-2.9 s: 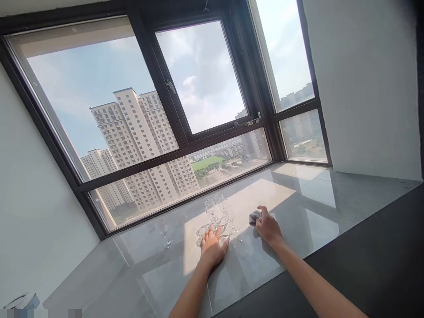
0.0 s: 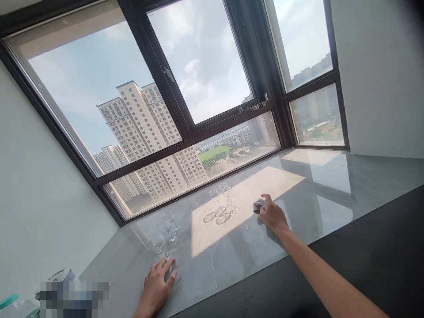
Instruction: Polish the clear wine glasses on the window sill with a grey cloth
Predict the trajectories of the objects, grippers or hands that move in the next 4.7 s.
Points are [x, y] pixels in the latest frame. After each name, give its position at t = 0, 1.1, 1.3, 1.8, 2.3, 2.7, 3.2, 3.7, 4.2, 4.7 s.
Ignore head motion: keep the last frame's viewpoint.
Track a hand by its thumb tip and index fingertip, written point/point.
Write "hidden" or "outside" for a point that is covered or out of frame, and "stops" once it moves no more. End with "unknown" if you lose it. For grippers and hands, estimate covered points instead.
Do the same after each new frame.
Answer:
clear wine glass: [230, 201] [230, 203] [231, 217] [185, 234] [186, 214] stops
clear wine glass: [215, 197] [215, 197] [215, 197] [215, 197] [215, 197] [215, 197] [219, 209] [184, 230] [184, 225] [184, 222]
left hand: [174, 271]/[173, 260] [243, 222]/[240, 214] [243, 247]/[241, 232] [200, 259]/[198, 245] [198, 231]/[193, 224] [218, 225]/[216, 217] [232, 234]/[229, 222] [201, 256]/[198, 242] [199, 240]/[194, 231] [224, 227]/[221, 219]

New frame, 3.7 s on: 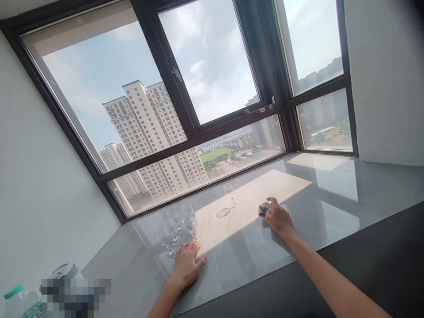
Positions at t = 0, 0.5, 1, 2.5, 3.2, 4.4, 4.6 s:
grey cloth: [264, 208] [265, 209] [264, 209] [264, 209] [264, 209] [263, 208] [243, 220]
clear wine glass: [230, 193] [230, 193] [230, 193] [182, 238] [187, 232] [221, 211] [226, 216]
left hand: [204, 257]/[202, 243] [202, 240]/[197, 232] [228, 229]/[225, 221] [191, 256]/[192, 260] [194, 239]/[197, 243] [216, 221]/[221, 224] [217, 224]/[222, 226]
right hand: [270, 210]/[267, 201] [270, 210]/[267, 201] [270, 209]/[266, 201] [269, 210]/[267, 201] [269, 209]/[266, 201] [268, 210]/[264, 202] [250, 223]/[240, 213]

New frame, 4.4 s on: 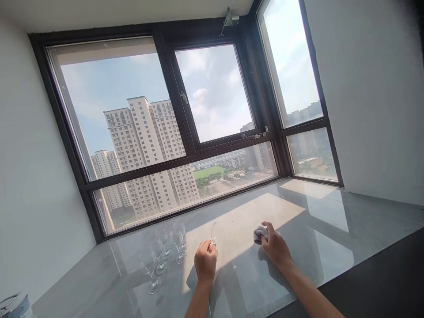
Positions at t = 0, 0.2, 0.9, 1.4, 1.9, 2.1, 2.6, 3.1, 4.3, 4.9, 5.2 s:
grey cloth: [260, 234] [241, 247] [233, 235] [232, 239] [237, 234] [234, 238] [231, 242] [244, 230] [232, 240] [231, 243] [230, 243]
clear wine glass: [178, 244] [178, 244] [178, 244] [178, 244] [178, 244] [178, 244] [178, 244] [178, 244] [179, 244] [205, 238] [214, 241]
clear wine glass: [217, 234] [223, 240] [221, 236] [225, 251] [224, 241] [226, 243] [226, 245] hidden [224, 218] stops
right hand: [266, 236]/[261, 227] [248, 251]/[238, 238] [236, 236]/[235, 226] [237, 241]/[233, 228] [241, 237]/[240, 226] [237, 241]/[234, 228] [235, 241]/[233, 228] [246, 231]/[251, 222] [238, 242]/[236, 229] [235, 246]/[232, 230] [233, 248]/[230, 230]

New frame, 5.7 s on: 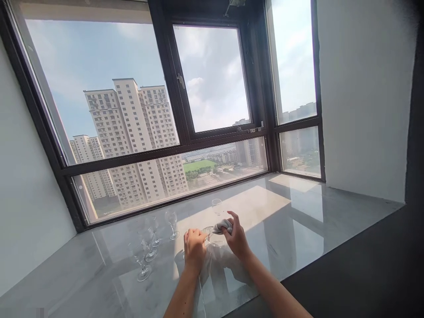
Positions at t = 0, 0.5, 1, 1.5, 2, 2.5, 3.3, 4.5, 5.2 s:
grey cloth: [223, 227] [222, 228] [224, 225] [230, 222] [222, 231] [238, 218] [238, 220] [237, 219] [230, 223]
clear wine glass: [212, 232] [214, 224] [218, 242] [215, 230] [217, 232] [214, 226] [219, 210] [222, 213] [222, 212]
left hand: [201, 239]/[208, 240] [206, 233]/[209, 239] [208, 240]/[213, 243] [203, 238]/[209, 236] [206, 238]/[210, 241] [216, 237]/[220, 237] [224, 224]/[224, 221] [228, 226]/[225, 222] [147, 255]/[121, 260]
right hand: [225, 228]/[226, 213] [223, 230]/[226, 215] [227, 227]/[228, 213] [231, 225]/[233, 214] [225, 232]/[225, 218] [241, 217]/[249, 210] [240, 218]/[246, 212] [240, 218]/[245, 212] [232, 224]/[235, 213]

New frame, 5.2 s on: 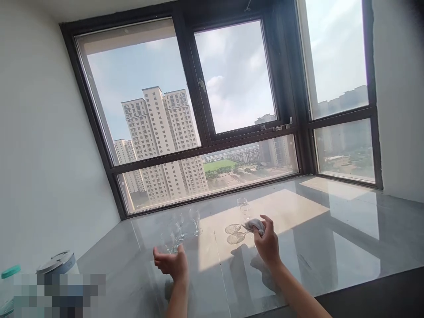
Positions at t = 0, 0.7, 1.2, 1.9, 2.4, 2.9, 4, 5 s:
grey cloth: [254, 226] [243, 235] [245, 232] [249, 231] [244, 241] [251, 228] [270, 223] [281, 221]
clear wine glass: [169, 248] [231, 234] [237, 242] [234, 236] [235, 240] [237, 237] [235, 241] [259, 222]
left hand: [176, 245]/[156, 246] [224, 242]/[224, 226] [228, 244]/[235, 243] [224, 242]/[228, 248] [225, 242]/[229, 248] [231, 242]/[230, 251] [238, 251]/[239, 253] [257, 237]/[260, 233]
right hand: [257, 227]/[260, 216] [247, 238]/[244, 224] [249, 234]/[247, 223] [249, 234]/[249, 222] [246, 243]/[244, 228] [254, 229]/[256, 219] [269, 222]/[274, 211] [284, 222]/[286, 210]

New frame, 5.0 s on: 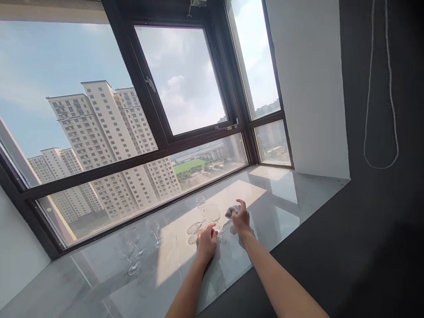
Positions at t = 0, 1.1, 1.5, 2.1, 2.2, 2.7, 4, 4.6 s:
grey cloth: [233, 211] [188, 249] [188, 252] [192, 232] [191, 233] [186, 245] [191, 236] [234, 202]
clear wine glass: [128, 254] [129, 251] [151, 238] [184, 245] [186, 246] [183, 246] [187, 247] [186, 237]
left hand: [214, 232]/[217, 228] [138, 258]/[126, 257] [154, 252]/[153, 243] [173, 250]/[181, 242] [176, 249]/[182, 242] [173, 253]/[176, 254] [178, 252]/[181, 252] [185, 249]/[189, 252]
right hand: [234, 211]/[236, 201] [193, 248]/[181, 237] [193, 252]/[182, 242] [194, 235]/[192, 223] [194, 235]/[192, 223] [188, 245]/[187, 232] [194, 238]/[191, 228] [235, 202]/[237, 196]

